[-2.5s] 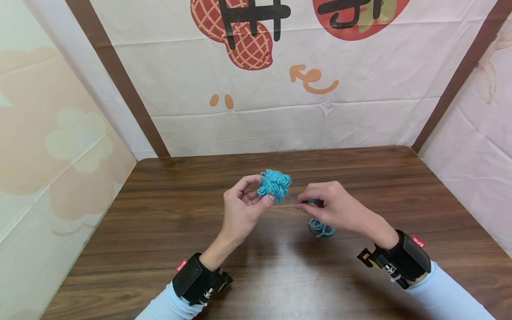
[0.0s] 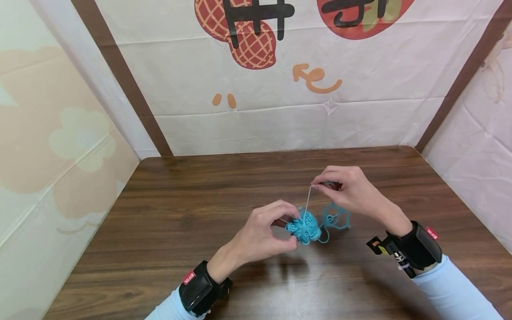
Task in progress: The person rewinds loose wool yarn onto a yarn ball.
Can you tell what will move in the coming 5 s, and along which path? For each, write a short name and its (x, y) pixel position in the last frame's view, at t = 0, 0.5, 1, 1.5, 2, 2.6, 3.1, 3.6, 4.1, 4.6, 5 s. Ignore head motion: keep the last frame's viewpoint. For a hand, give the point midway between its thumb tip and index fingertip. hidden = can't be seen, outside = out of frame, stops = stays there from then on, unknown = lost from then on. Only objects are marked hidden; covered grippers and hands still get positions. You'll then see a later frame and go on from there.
blue yarn ball: (305, 228) (300, 213) (286, 197) (292, 211) (295, 217) (301, 225) (304, 229) (306, 233) (308, 239) (308, 234) (281, 194)
loose tangled blue yarn: (336, 215) (337, 220) (321, 242) (320, 245) (321, 237) (324, 233) (331, 224) (334, 219) (337, 216) (340, 214) (331, 227)
left hand: (287, 229) (281, 216) (271, 202) (279, 215) (282, 220) (286, 228) (286, 231) (288, 235) (291, 241) (288, 232) (266, 200)
right hand: (303, 189) (305, 194) (290, 227) (291, 228) (293, 222) (296, 212) (301, 198) (308, 190) (312, 183) (314, 179) (305, 212)

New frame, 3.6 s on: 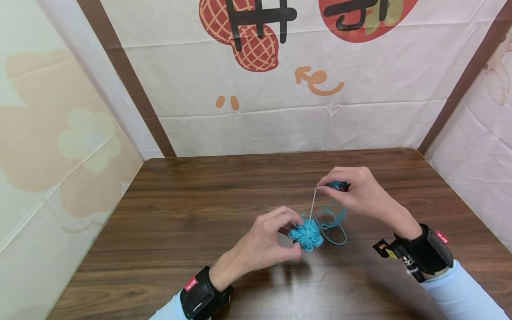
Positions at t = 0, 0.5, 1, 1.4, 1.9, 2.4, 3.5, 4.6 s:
blue yarn ball: (307, 234) (309, 240) (309, 234) (283, 195) (282, 198) (295, 219) (310, 239) (308, 242)
loose tangled blue yarn: (335, 220) (339, 217) (342, 215) (333, 228) (321, 231) (325, 242) (333, 235) (336, 225)
left hand: (290, 236) (293, 241) (290, 233) (268, 200) (268, 202) (282, 221) (293, 239) (288, 240)
right hand: (310, 191) (314, 184) (316, 180) (307, 213) (299, 235) (296, 224) (305, 198) (317, 185)

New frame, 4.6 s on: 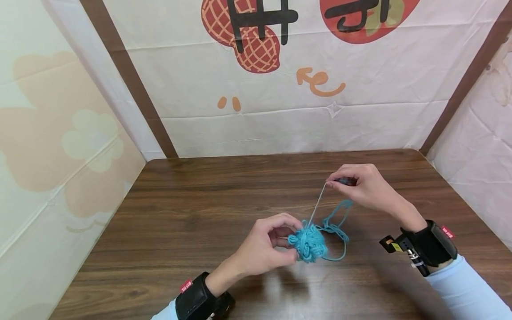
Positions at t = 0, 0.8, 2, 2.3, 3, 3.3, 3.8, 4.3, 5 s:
blue yarn ball: (309, 243) (278, 192) (305, 233) (306, 236) (308, 240) (308, 241) (306, 239) (274, 182) (285, 193)
loose tangled blue yarn: (337, 226) (322, 235) (330, 242) (332, 236) (334, 231) (335, 229) (335, 225) (325, 230) (320, 241)
left hand: (289, 240) (264, 197) (289, 233) (289, 236) (290, 240) (292, 241) (289, 237) (261, 187) (271, 197)
right hand: (318, 186) (298, 236) (301, 208) (305, 198) (311, 192) (314, 190) (317, 184) (306, 203) (295, 223)

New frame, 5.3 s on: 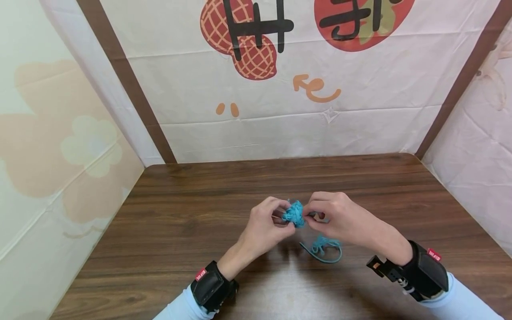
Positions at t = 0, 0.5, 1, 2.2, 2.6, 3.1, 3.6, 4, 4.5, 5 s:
blue yarn ball: (294, 214) (305, 226) (306, 230) (311, 238) (307, 229) (276, 188) (291, 208) (298, 222) (303, 232) (308, 238)
loose tangled blue yarn: (323, 245) (330, 235) (332, 232) (331, 222) (332, 222) (334, 231) (322, 248) (322, 240) (324, 235) (325, 231)
left hand: (281, 216) (290, 227) (290, 230) (293, 238) (288, 228) (262, 192) (277, 209) (284, 224) (288, 234) (290, 239)
right hand: (295, 220) (299, 208) (304, 199) (313, 188) (314, 189) (304, 211) (293, 227) (294, 220) (296, 213) (298, 203)

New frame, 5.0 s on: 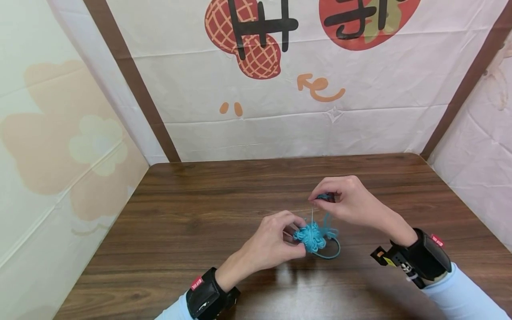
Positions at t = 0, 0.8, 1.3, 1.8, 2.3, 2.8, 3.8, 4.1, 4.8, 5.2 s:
blue yarn ball: (311, 237) (314, 243) (316, 242) (273, 184) (291, 207) (301, 223) (308, 232) (309, 233) (310, 231) (296, 205)
loose tangled blue yarn: (329, 231) (328, 223) (328, 221) (323, 232) (319, 241) (323, 240) (330, 224) (334, 219) stops
left hand: (294, 238) (296, 242) (295, 238) (263, 189) (279, 210) (287, 224) (291, 232) (292, 233) (292, 231) (281, 210)
right hand: (302, 203) (308, 190) (310, 188) (296, 214) (289, 220) (293, 216) (302, 200) (305, 196) (306, 192) (304, 201)

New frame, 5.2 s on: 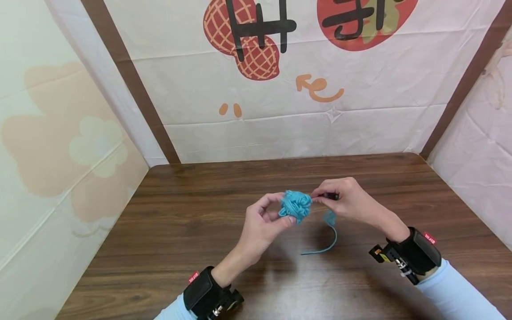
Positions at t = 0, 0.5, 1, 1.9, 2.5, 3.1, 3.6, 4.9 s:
blue yarn ball: (295, 205) (290, 203) (296, 215) (285, 195) (289, 196) (299, 213) (303, 224) (308, 237)
loose tangled blue yarn: (330, 219) (321, 241) (329, 234) (330, 221) (319, 237) (321, 239) (325, 234) (336, 215)
left hand: (280, 211) (276, 206) (287, 216) (273, 200) (278, 198) (289, 214) (291, 223) (293, 236)
right hand: (303, 201) (296, 231) (301, 214) (302, 202) (294, 224) (298, 222) (300, 217) (309, 195)

